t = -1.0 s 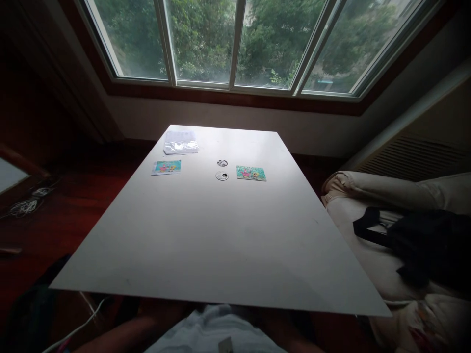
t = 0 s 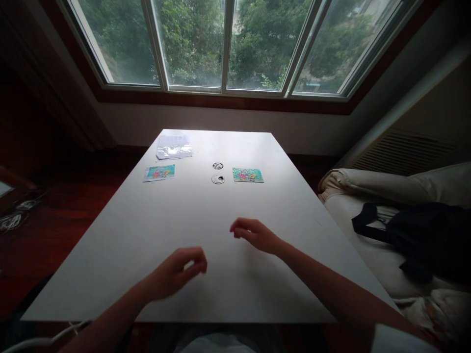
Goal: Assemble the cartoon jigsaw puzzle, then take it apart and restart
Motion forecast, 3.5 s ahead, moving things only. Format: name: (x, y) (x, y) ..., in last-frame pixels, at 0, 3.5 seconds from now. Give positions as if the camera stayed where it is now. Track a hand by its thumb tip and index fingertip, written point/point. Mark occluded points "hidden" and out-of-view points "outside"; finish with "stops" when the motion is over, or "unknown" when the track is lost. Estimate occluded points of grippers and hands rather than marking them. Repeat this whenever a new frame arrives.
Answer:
left hand: (204, 264)/(202, 275) (240, 213)/(242, 214)
right hand: (236, 233)/(231, 236) (283, 142)/(283, 127)

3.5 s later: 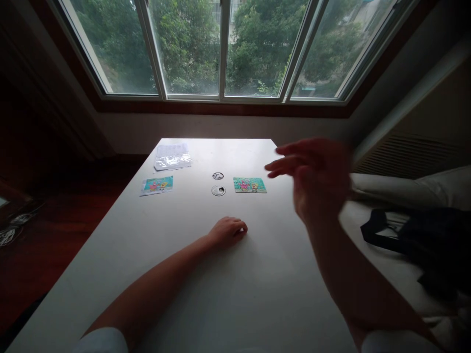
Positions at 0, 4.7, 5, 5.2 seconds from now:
left hand: (244, 233)/(246, 234) (243, 234)/(244, 235) (233, 217)/(234, 219) (223, 205)/(224, 207)

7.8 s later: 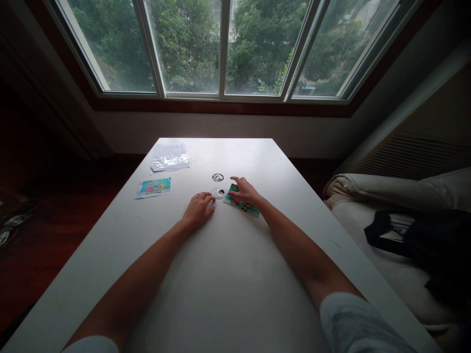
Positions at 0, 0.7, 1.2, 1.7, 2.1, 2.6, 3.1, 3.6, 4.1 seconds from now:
green cartoon jigsaw puzzle: (241, 200) (202, 196) (195, 198) (194, 203) (194, 202) (194, 203) (193, 200) (194, 203) (196, 204)
left hand: (213, 207)/(216, 201) (197, 188)/(191, 179) (192, 186)/(189, 181) (192, 185)/(191, 183) (196, 190)/(194, 180) (190, 191)/(190, 181) (188, 189)/(185, 178) (187, 186)/(188, 182) (189, 193)/(192, 183)
right hand: (230, 194)/(231, 180) (205, 175)/(205, 176) (203, 183)/(201, 183) (198, 190)/(196, 191) (200, 190)/(199, 190) (204, 189)/(200, 187) (194, 199)/(192, 186) (198, 194)/(197, 194) (202, 194)/(197, 190)

